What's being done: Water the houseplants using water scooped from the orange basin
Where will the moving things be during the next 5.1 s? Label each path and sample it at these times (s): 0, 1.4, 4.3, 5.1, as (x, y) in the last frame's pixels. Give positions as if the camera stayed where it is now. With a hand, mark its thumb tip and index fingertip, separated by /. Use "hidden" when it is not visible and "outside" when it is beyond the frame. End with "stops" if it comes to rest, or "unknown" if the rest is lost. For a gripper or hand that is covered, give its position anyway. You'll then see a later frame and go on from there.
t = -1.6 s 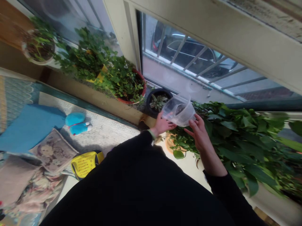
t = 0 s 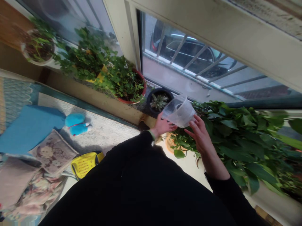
clear plastic bowl: (179, 111) (178, 110) (176, 140) (182, 146)
left hand: (163, 113)/(174, 115) (162, 112)/(174, 114) (180, 136)/(175, 135) (181, 140)/(180, 140)
right hand: (188, 120)/(191, 114) (187, 119)/(189, 111) (179, 145)/(174, 142) (182, 152)/(182, 150)

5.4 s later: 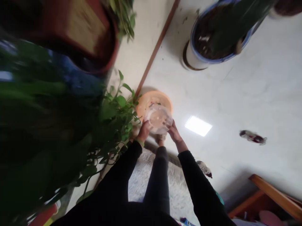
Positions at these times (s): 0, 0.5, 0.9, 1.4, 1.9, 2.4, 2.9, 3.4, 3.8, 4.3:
clear plastic bowl: (158, 119) (160, 159) hidden hidden hidden hidden hidden hidden outside outside
left hand: (148, 120)/(148, 116) (137, 167)/(137, 142) unknown
right hand: (166, 125)/(168, 118) (184, 181)/(179, 141) unknown

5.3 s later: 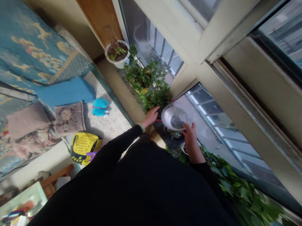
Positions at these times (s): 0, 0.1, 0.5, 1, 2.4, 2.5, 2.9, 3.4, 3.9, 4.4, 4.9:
clear plastic bowl: (176, 117) (176, 117) (176, 116) (176, 115) (177, 116) (177, 117) (176, 118) (174, 120) (179, 120) (185, 118) (180, 113)
right hand: (184, 123)/(188, 121) (183, 122)/(188, 120) (181, 119)/(188, 118) (181, 118)/(189, 117) (183, 120)/(190, 120) (182, 121)/(190, 120) (181, 123)/(189, 121) (180, 124)/(189, 122) (185, 124)/(192, 124) (191, 123)/(195, 126) (186, 118)/(192, 119)

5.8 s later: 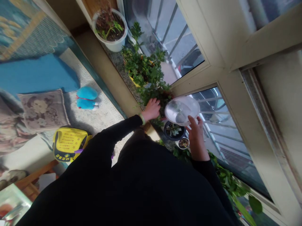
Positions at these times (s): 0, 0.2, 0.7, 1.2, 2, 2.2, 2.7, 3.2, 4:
clear plastic bowl: (182, 110) (182, 111) (188, 118) (186, 116) (183, 111) (181, 109) (178, 107) (175, 106) (178, 106)
left hand: (158, 111)/(160, 108) (159, 111)/(160, 109) (175, 101)/(174, 103) (165, 99)/(166, 96) (161, 102)/(160, 101) (159, 105)/(159, 102) (156, 112)/(159, 108) stops
right hand: (189, 116)/(194, 115) (189, 116)/(193, 118) (195, 127)/(194, 129) (194, 123)/(193, 126) (191, 117)/(191, 120) (190, 115)/(190, 117) (185, 110)/(189, 110) (180, 108)/(188, 108) (184, 109)/(187, 110)

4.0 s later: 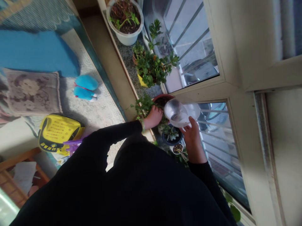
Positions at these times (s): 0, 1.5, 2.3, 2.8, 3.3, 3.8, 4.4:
clear plastic bowl: (182, 113) (186, 117) (184, 116) (187, 120) (191, 125) (191, 128) (182, 129)
left hand: (159, 115)/(160, 112) (158, 116)/(159, 117) (159, 116)/(160, 117) (164, 109)/(168, 109) (151, 122)/(155, 122) (157, 118)/(162, 117) (175, 109)/(172, 114)
right hand: (188, 117)/(189, 118) (194, 121)/(194, 122) (190, 119)/(191, 121) (194, 129)/(190, 129) (201, 136)/(194, 132) (200, 140)/(193, 135) (189, 139)/(189, 135)

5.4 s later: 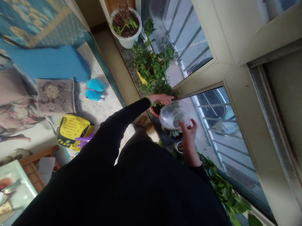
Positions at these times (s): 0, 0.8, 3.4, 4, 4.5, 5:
clear plastic bowl: (175, 116) (179, 115) (171, 110) (172, 110) (184, 118) (185, 119)
left hand: (173, 97)/(172, 105) (172, 101)/(170, 107) (176, 93)/(179, 94) (175, 90)/(176, 93) (177, 106)/(174, 99) (177, 107)/(171, 99)
right hand: (180, 120)/(190, 119) (187, 121)/(190, 122) (174, 112)/(186, 114) (178, 115)/(186, 117) (193, 128)/(189, 126) (196, 128)/(190, 126)

